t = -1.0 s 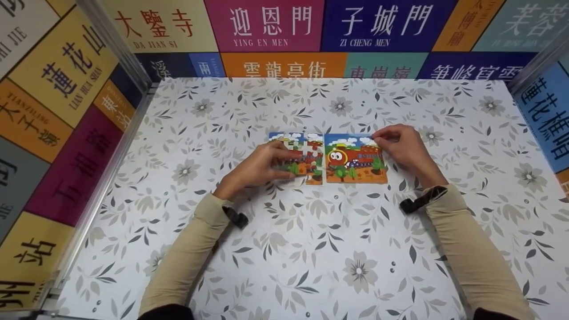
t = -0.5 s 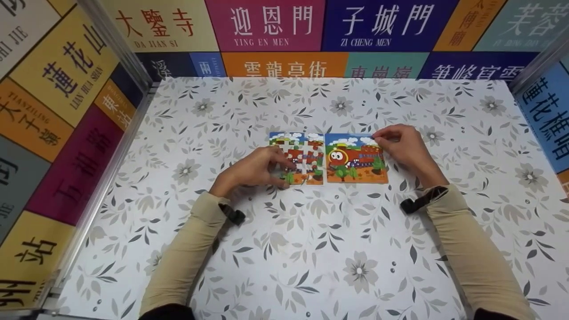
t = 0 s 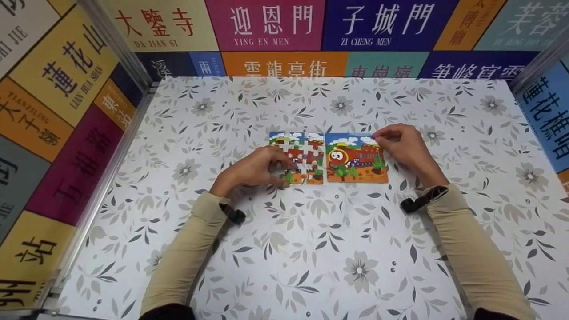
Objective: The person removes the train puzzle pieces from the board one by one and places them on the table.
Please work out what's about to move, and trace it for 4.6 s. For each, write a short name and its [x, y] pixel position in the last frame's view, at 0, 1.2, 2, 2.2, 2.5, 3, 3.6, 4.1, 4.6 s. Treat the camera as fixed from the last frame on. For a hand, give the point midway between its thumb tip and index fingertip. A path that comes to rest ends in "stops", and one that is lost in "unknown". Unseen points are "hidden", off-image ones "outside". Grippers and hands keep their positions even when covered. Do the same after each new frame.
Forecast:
green cactus corner puzzle piece: [334, 175] [338, 172] [339, 172] [339, 172] [339, 172] [339, 172] [330, 164] [307, 158] [289, 159]
left hand: [298, 175] [347, 167] [347, 164] [348, 164] [347, 166] [347, 169] [340, 156] [315, 151] [296, 152]

